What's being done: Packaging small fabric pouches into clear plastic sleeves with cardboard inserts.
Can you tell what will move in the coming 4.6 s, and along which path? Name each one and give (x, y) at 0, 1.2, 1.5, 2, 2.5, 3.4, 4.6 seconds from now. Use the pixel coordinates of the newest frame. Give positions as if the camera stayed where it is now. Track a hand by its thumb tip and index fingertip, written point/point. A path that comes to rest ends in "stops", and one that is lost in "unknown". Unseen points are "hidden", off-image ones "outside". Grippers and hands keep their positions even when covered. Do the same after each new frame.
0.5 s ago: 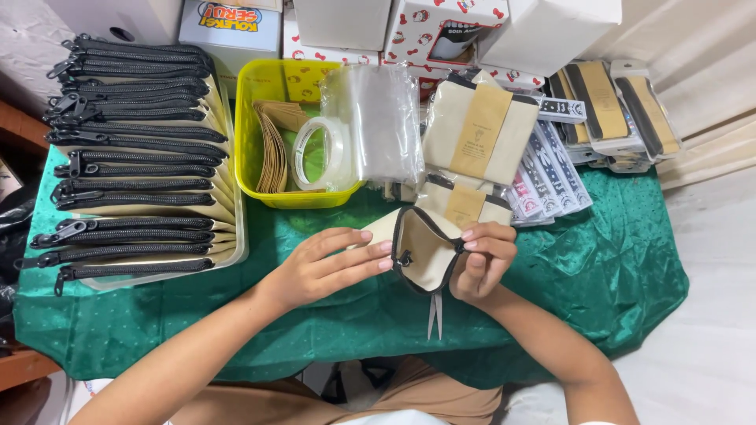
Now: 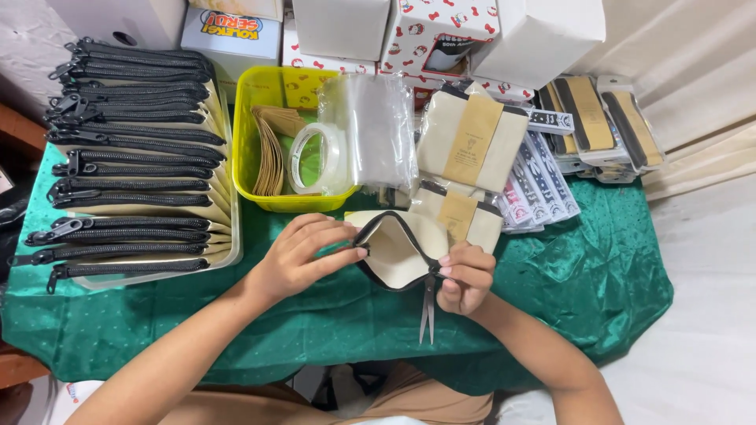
cream fabric pouch with black zipper: (396, 247) (433, 297) (387, 304) (379, 296) (375, 276) (355, 248) (396, 251)
left hand: (354, 247)/(366, 248) (365, 257)/(368, 231) (382, 251)/(385, 232) (373, 237)/(378, 230) (345, 230)/(351, 222) (399, 289)/(405, 294) (376, 287)/(391, 299)
right hand: (450, 284)/(448, 275) (459, 215)/(443, 221) (404, 235)/(402, 235) (394, 242)/(398, 241) (411, 269)/(411, 263) (411, 279)/(407, 271) (423, 284)/(433, 288)

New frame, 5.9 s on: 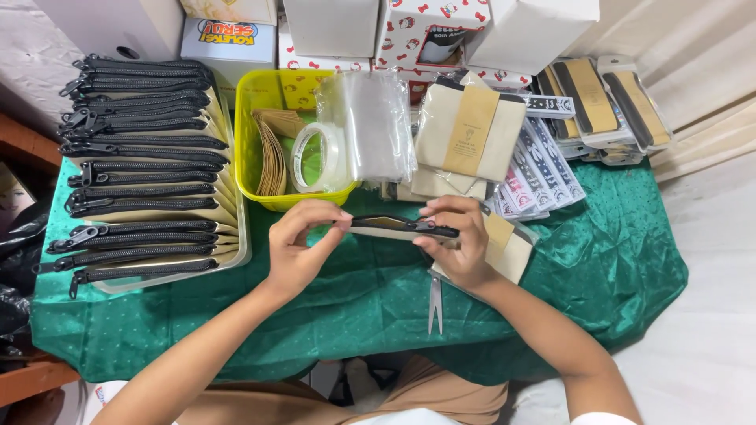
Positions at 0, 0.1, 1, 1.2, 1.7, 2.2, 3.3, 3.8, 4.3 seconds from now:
cream fabric pouch with black zipper: (399, 229) (392, 236) (369, 276) (369, 273) (382, 247) (384, 228) (389, 219) (391, 217) (386, 243)
left hand: (345, 223)/(347, 215) (345, 225)/(345, 213) (373, 241)/(384, 218) (367, 234)/(373, 219) (322, 209)/(327, 209) (339, 213)/(325, 184) (339, 221)/(343, 217) (339, 221)/(336, 213) (364, 243)/(347, 186)
right hand: (419, 235)/(434, 222) (412, 234)/(425, 224) (386, 231)/(387, 243) (394, 229)/(395, 242) (426, 205)/(427, 216) (426, 221)/(424, 218) (427, 223)/(442, 226) (428, 221)/(442, 226) (433, 232)/(447, 230)

